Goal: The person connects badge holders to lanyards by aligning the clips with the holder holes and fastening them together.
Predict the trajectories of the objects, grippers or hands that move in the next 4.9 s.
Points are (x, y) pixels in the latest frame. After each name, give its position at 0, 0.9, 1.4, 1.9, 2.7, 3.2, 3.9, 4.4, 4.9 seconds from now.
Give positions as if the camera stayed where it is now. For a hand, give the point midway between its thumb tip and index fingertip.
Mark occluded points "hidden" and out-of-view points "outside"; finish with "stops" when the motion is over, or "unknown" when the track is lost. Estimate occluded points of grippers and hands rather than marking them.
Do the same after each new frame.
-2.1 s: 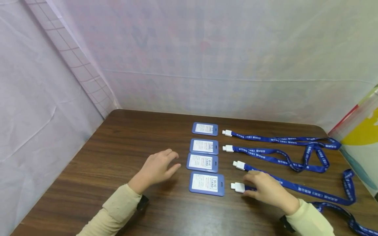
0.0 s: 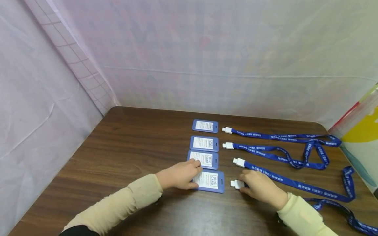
blue lanyard with white clip: (322, 202) (323, 201) (321, 202) (320, 202) (314, 201) (312, 200) stops

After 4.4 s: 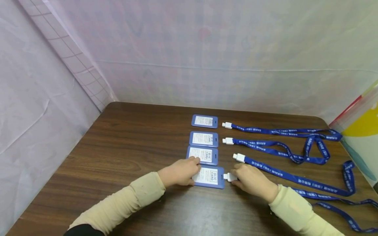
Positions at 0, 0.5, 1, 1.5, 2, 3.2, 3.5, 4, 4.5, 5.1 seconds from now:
left hand: (194, 177) (194, 178) (193, 180) (193, 179) (193, 180) (193, 181) (193, 180) (193, 179) (197, 173) (194, 169)

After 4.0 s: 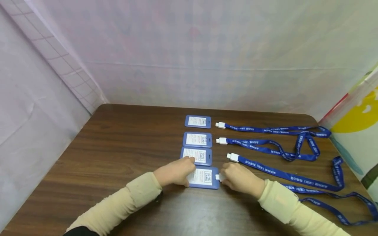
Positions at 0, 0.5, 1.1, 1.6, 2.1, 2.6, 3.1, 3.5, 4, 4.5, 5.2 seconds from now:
blue lanyard with white clip: (302, 191) (303, 193) (304, 194) (311, 195) stops
left hand: (187, 181) (191, 174) (188, 170) (182, 170) (181, 169) (181, 168) (181, 167) (183, 163) (186, 156) stops
right hand: (222, 179) (219, 179) (228, 179) (231, 179) (231, 174) (233, 162) (231, 159) stops

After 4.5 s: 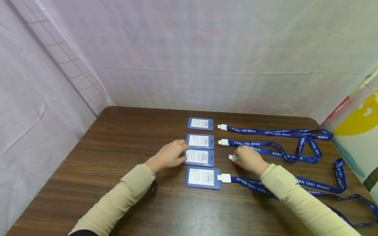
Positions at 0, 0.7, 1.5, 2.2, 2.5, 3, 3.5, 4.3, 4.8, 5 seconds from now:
blue lanyard with white clip: (301, 180) (301, 180) (301, 180) (299, 179) (299, 178) (298, 178) (295, 177) stops
right hand: (233, 160) (232, 160) (232, 159) (231, 159) (230, 160) (228, 160) (226, 160) stops

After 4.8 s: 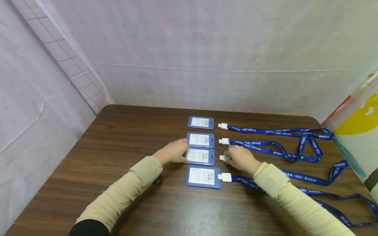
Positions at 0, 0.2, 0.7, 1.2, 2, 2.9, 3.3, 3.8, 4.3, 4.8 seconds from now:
blue lanyard with white clip: (294, 175) (294, 175) (293, 175) (293, 174) (291, 173) (288, 172) stops
right hand: (224, 160) (224, 160) (223, 160) (222, 161) (221, 160) (218, 160) stops

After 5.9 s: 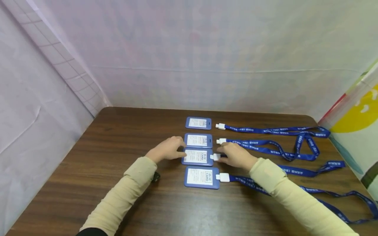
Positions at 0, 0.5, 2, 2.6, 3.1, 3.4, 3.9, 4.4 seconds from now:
left hand: (185, 151) (183, 148) (179, 146) (180, 145) (183, 141) (184, 138) (189, 139) (190, 141)
right hand: (216, 156) (221, 157) (220, 142) stops

